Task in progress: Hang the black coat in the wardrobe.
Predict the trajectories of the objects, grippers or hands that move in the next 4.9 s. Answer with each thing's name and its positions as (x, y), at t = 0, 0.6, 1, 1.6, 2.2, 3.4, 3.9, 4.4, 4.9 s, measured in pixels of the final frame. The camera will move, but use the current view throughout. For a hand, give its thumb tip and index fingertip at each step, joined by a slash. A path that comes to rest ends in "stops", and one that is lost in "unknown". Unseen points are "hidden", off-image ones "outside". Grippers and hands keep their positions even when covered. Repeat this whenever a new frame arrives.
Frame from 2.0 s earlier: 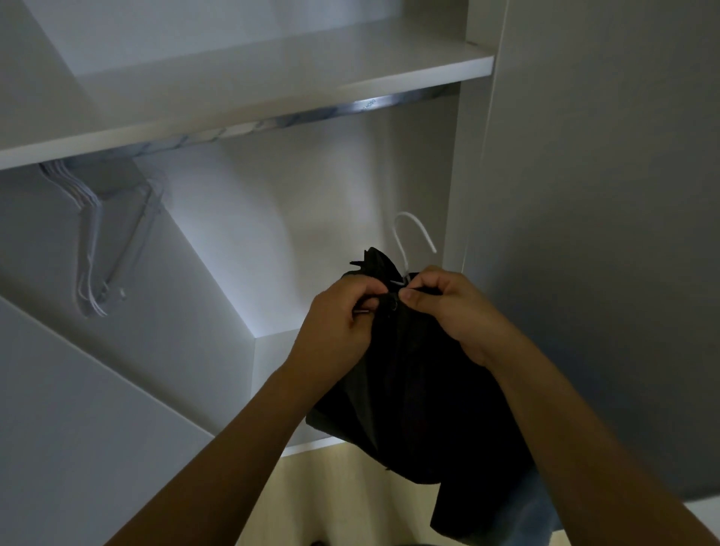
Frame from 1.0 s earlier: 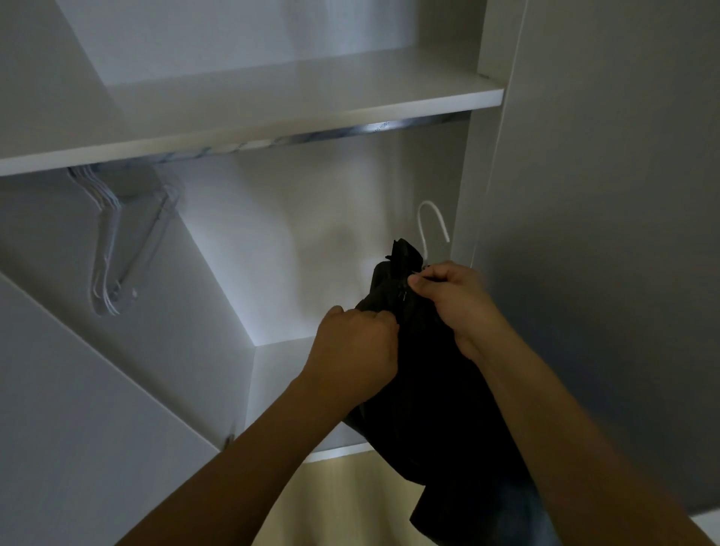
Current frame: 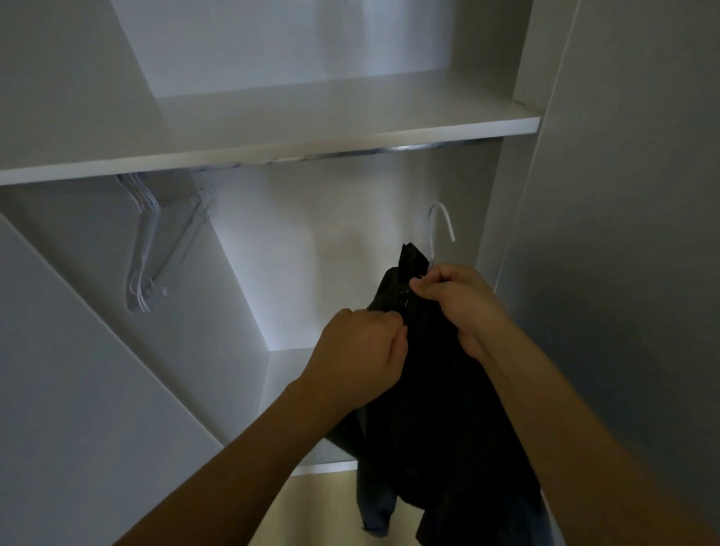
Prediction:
black coat: (439, 417) (432, 417) (434, 427) (422, 389) (413, 399) (412, 415) (402, 397) (410, 387) (418, 382)
white wire hanger: (432, 262) (406, 287) (392, 292) (410, 249) (425, 274) (410, 296) (401, 279) (391, 258) (444, 244)
left hand: (405, 324)/(390, 345) (383, 298)/(383, 321) (370, 304)/(375, 323) (389, 329)/(371, 346) (365, 259)/(373, 269) (366, 269)/(376, 282) (312, 269)/(315, 278) (352, 291)/(349, 266) (314, 325)/(307, 336)
right hand: (407, 282)/(418, 291) (389, 295)/(395, 319) (387, 295)/(392, 319) (401, 250)/(390, 267) (395, 284)/(405, 314) (389, 316)/(392, 331) (390, 308)/(396, 320) (383, 280)/(388, 295) (450, 253)/(429, 244)

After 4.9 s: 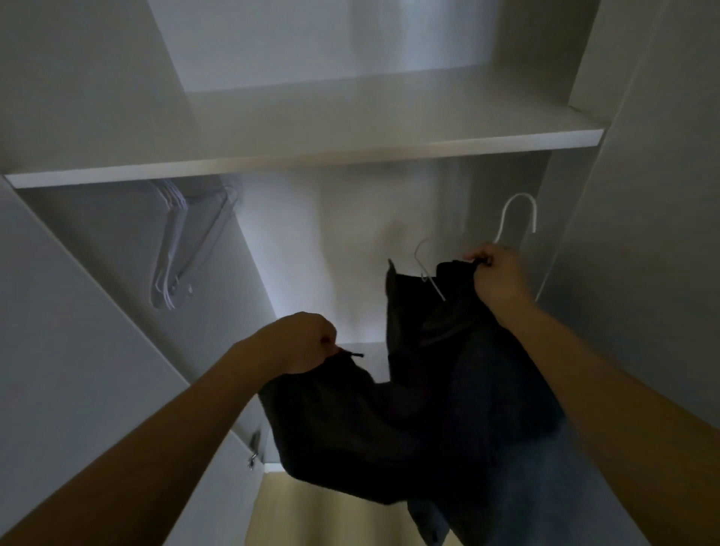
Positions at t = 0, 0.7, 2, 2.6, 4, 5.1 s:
black coat: (444, 411) (329, 397) (408, 370) (355, 380) (422, 412) (338, 417)
white wire hanger: (478, 261) (406, 288) (409, 218) (400, 280) (601, 227) (499, 316)
left hand: (337, 342)/(328, 352) (272, 332)/(274, 337) (370, 337)/(376, 330) (336, 203)/(338, 204) (328, 385)/(328, 354) (332, 297)/(338, 301)
right hand: (484, 271)/(462, 261) (405, 299)/(391, 285) (423, 191)/(414, 211) (390, 264)/(399, 277) (540, 273)/(569, 234) (470, 354)/(457, 318)

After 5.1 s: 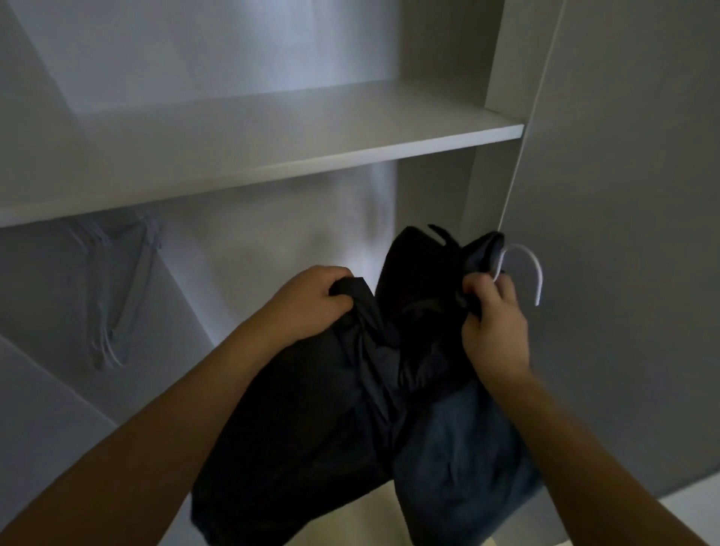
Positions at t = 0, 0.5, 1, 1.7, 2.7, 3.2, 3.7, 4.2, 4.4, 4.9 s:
black coat: (382, 405) (346, 398) (350, 396) (358, 372) (324, 411) (306, 427) (297, 428) (297, 451) (304, 454) (303, 443)
white wire hanger: (496, 278) (437, 270) (408, 277) (421, 263) (349, 287) (337, 293) (303, 304) (291, 319) stops
left hand: (347, 296)/(352, 299) (329, 287)/(324, 302) (342, 272)/(352, 283) (282, 313)/(283, 313) (255, 327)/(262, 333) (243, 344)/(249, 326) (255, 335)/(249, 333) (255, 344)/(252, 347) stops
right hand: (478, 316)/(462, 288) (422, 312)/(416, 295) (350, 330)/(360, 271) (388, 292)/(381, 271) (347, 315)/(330, 322) (307, 319)/(310, 322) (254, 354)/(277, 346) (275, 342)/(275, 364) (286, 341)/(286, 355) (276, 336)/(291, 349)

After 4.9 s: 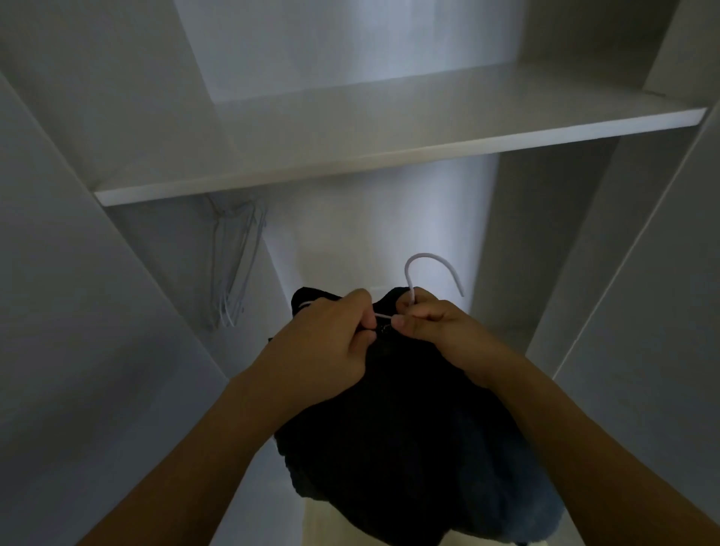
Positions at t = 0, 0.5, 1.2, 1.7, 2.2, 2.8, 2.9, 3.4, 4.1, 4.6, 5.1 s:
black coat: (416, 433) (429, 417) (450, 377) (459, 384) (446, 375) (476, 384) (481, 390) (491, 390) (531, 383) (525, 384) (489, 385)
white wire hanger: (412, 304) (438, 272) (438, 230) (476, 225) (445, 218) (513, 263) (519, 252) (521, 228) (558, 207) (590, 209) (525, 207)
left hand: (371, 328)/(369, 329) (354, 347)/(346, 361) (436, 282)/(426, 300) (424, 317)/(401, 351) (354, 245)/(356, 267) (409, 196)/(414, 217) (460, 237)/(461, 256) (447, 253)/(464, 241) (488, 276)/(463, 281) (504, 257)/(485, 280) (478, 258)/(464, 274)
right hand: (391, 322)/(405, 338) (418, 284)/(437, 303) (417, 245)/(453, 245) (448, 234)/(469, 248) (418, 243)/(447, 245) (483, 302)/(509, 309) (483, 286)/(507, 296) (474, 221)/(477, 264) (519, 215)/(505, 233) (557, 220)/(551, 231) (492, 212)/(480, 229)

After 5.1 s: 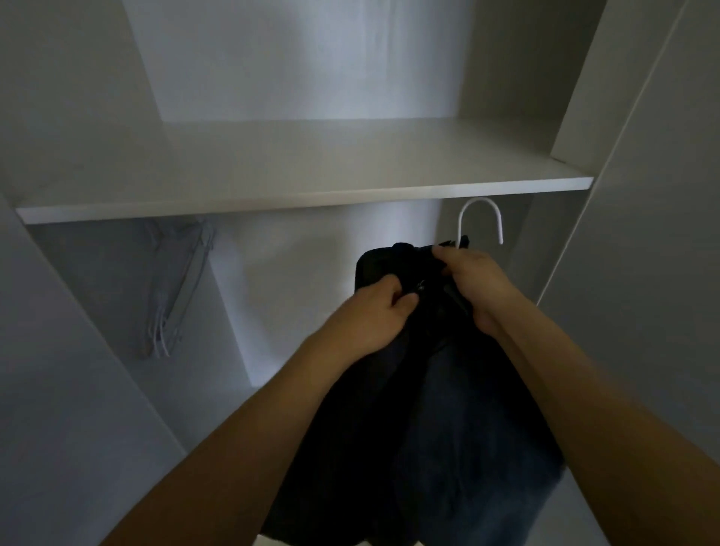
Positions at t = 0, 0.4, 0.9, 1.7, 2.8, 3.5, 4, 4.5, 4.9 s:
black coat: (428, 411) (447, 398) (420, 404) (398, 423) (405, 391) (408, 398) (384, 394) (337, 396) (306, 349)
white wire hanger: (458, 248) (502, 252) (454, 257) (436, 290) (425, 247) (437, 248) (429, 284) (349, 285) (290, 248)
left hand: (418, 291)/(407, 306) (397, 326)/(378, 344) (373, 293)/(376, 301) (367, 306)/(363, 316) (398, 298)/(379, 319) (408, 345)/(381, 363) (330, 310)/(317, 326) (313, 333)/(303, 352) (280, 298)/(285, 308)
right hand: (431, 251)/(421, 265) (465, 260)/(461, 271) (430, 289)/(417, 286) (396, 318)/(397, 325) (402, 258)/(407, 271) (413, 255)/(416, 273) (423, 242)/(416, 266) (336, 259)/(328, 271) (289, 243)/(280, 241)

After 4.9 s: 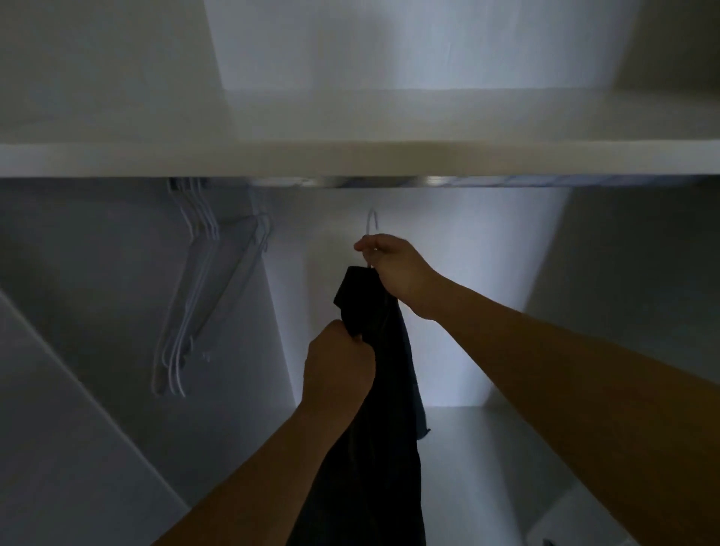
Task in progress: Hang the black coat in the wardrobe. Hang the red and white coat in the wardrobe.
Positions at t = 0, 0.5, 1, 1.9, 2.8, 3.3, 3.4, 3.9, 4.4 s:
black coat: (377, 417) (338, 357) (350, 403) (350, 403) hidden hidden hidden hidden hidden
white wire hanger: (370, 259) (329, 195) (329, 221) hidden hidden hidden hidden hidden hidden
left hand: (346, 333)/(354, 352) (329, 267)/(329, 271) (341, 282)/(314, 273) unknown
right hand: (366, 251)/(353, 246) (349, 198)/(340, 217) (419, 260)/(422, 240) unknown

